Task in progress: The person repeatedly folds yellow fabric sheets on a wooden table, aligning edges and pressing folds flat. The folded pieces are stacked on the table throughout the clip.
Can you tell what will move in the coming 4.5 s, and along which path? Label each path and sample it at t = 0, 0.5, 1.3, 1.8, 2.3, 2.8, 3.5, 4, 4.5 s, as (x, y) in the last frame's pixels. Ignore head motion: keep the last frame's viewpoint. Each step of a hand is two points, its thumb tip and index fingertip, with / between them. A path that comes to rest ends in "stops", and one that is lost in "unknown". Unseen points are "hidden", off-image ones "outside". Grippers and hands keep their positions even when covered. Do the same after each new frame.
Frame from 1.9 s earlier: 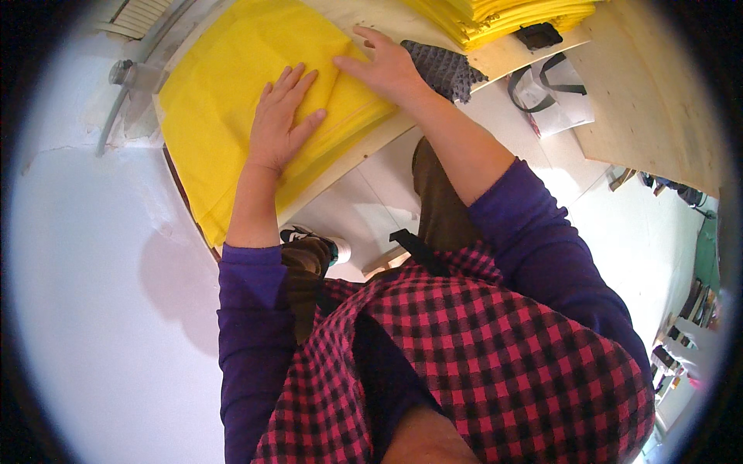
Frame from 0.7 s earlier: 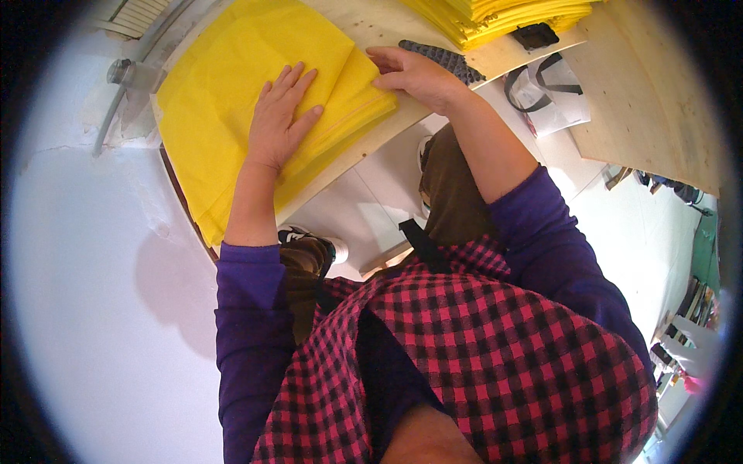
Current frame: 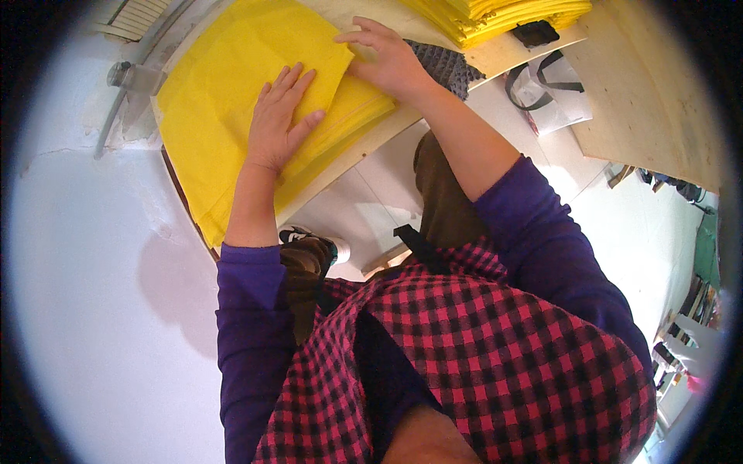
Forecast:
left hand: (324, 112)/(312, 73) (313, 106)/(302, 74) (306, 104)/(303, 73) (307, 104)/(303, 71) (308, 103)/(302, 69) (306, 104)/(302, 71) (310, 104)/(301, 70) (322, 116)/(310, 72) (312, 110)/(309, 75)
right hand: (343, 68)/(341, 37) (315, 44)/(317, 30) (381, 94)/(365, 70) (372, 87)/(361, 65) (361, 79)/(365, 52) (366, 80)/(369, 52) (364, 78)/(367, 32) (335, 43)/(329, 31) (374, 95)/(367, 63)

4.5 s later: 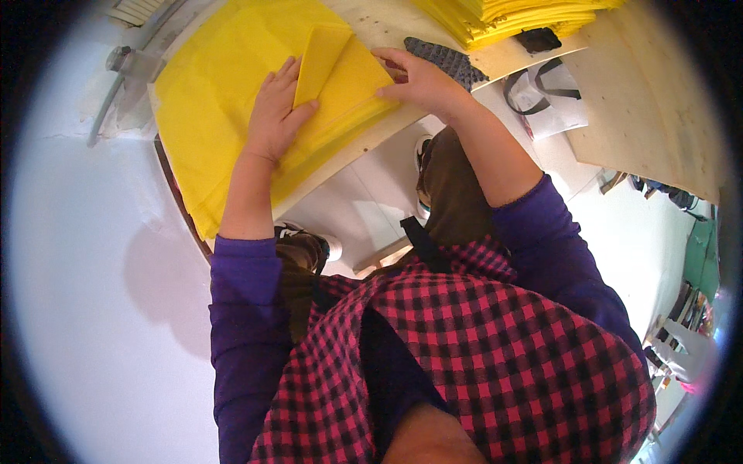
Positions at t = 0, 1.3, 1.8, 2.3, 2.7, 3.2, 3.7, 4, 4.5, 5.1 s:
left hand: (314, 103)/(313, 67) (331, 116)/(318, 64) (320, 109)/(319, 64) unknown
right hand: (378, 91)/(372, 59) (341, 64)/(356, 15) (381, 89)/(383, 47) (387, 89)/(380, 53) (370, 83)/(371, 45) (349, 69)/(338, 22) (368, 74)/(354, 66) (357, 72)/(345, 62) (346, 62)/(340, 55) (355, 69)/(344, 59)

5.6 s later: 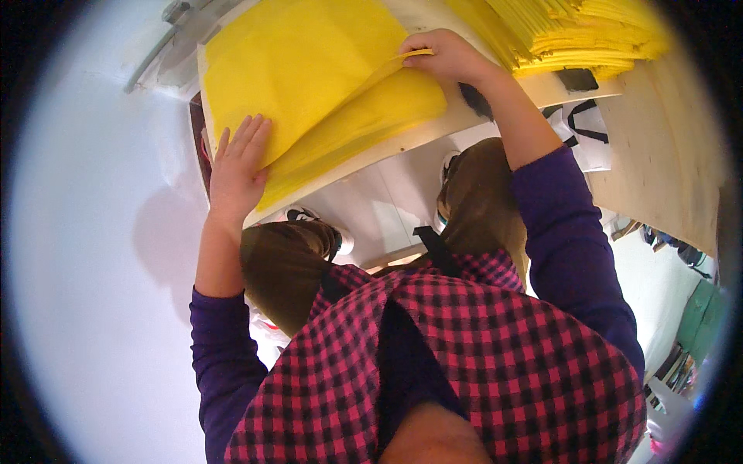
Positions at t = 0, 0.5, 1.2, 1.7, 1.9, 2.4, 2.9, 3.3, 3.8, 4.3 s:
left hand: (256, 166)/(268, 120) (235, 164)/(233, 145) (219, 154)/(221, 143) (197, 143)/(205, 135) (190, 139)/(202, 130) (209, 140)/(219, 138) (214, 141)/(224, 147) (216, 141)/(222, 150) (220, 141)/(224, 151) (215, 146)/(223, 152)
right hand: (405, 64)/(399, 54) (412, 62)/(409, 57) (410, 55)/(406, 47) (402, 28)/(399, 29) (401, 22)/(397, 25) (398, 34)/(402, 35) (398, 35)/(401, 35) (404, 33)/(408, 20) (402, 37)/(408, 19) (403, 41)/(408, 24)

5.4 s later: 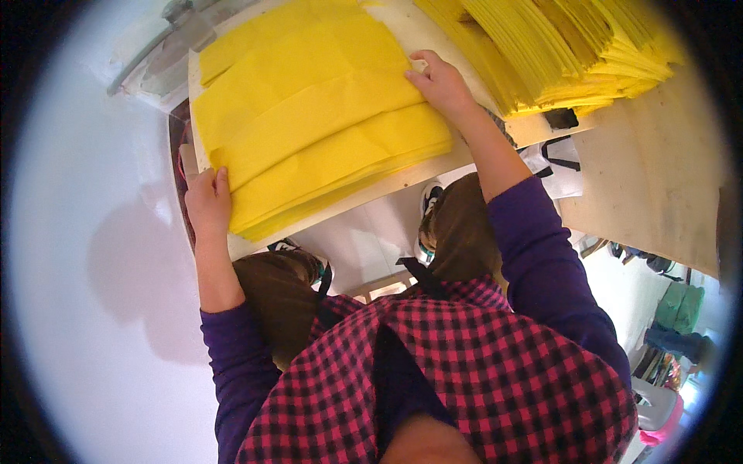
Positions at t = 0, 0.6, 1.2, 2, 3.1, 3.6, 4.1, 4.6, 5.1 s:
right hand: (409, 71)/(417, 57) (282, 153)/(287, 107) (364, 108)/(381, 70) unknown

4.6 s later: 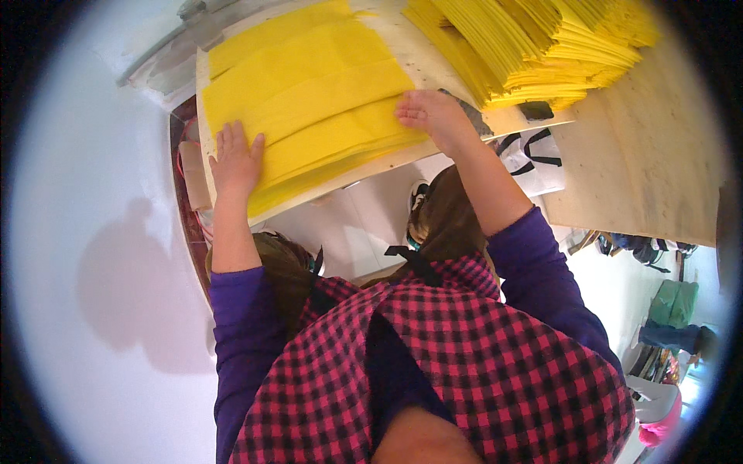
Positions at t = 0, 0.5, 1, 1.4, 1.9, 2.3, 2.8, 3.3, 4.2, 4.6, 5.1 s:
bunch of yellow fabric sheets: (302, 84) (300, 84) (299, 83) (306, 87) (308, 90) (309, 93) (306, 93) (306, 91) (308, 89) (313, 98) (314, 106)
left hand: (259, 137)/(233, 122) (256, 138)/(230, 122) (239, 143)/(261, 133) (202, 145)/(213, 139) (211, 115)/(219, 116) (219, 97)/(223, 96) (215, 104)/(217, 95) (209, 100)/(215, 96) (207, 103)/(210, 98) (214, 125)/(217, 119) (197, 129)/(205, 119)
right hand: (412, 89)/(406, 92) (396, 73)/(395, 80) (397, 66)/(396, 71) (407, 82)/(407, 86) (398, 60)/(397, 67) (380, 45)/(381, 48) (378, 45)/(375, 40) (382, 40)/(389, 40) (385, 36)/(378, 32) (400, 55)/(396, 55) (399, 65)/(399, 64)

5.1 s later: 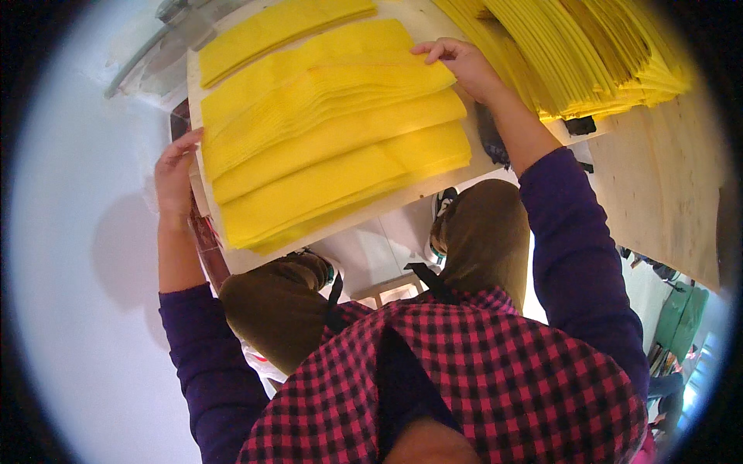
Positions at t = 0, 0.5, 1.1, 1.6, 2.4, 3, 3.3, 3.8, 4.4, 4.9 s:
left hand: (191, 150)/(199, 137) (314, 62)/(304, 46) (338, 107)/(328, 81) (338, 105)/(327, 80) (340, 104)/(329, 81) (289, 114)/(256, 98) (289, 114)/(257, 97) unknown
right hand: (428, 62)/(429, 62) (427, 65)/(429, 64) (429, 60)/(426, 58) (443, 41)/(432, 36) (357, 87)/(388, 55) (356, 85)/(390, 52) (292, 99)/(326, 56) (365, 81)/(405, 51) stops

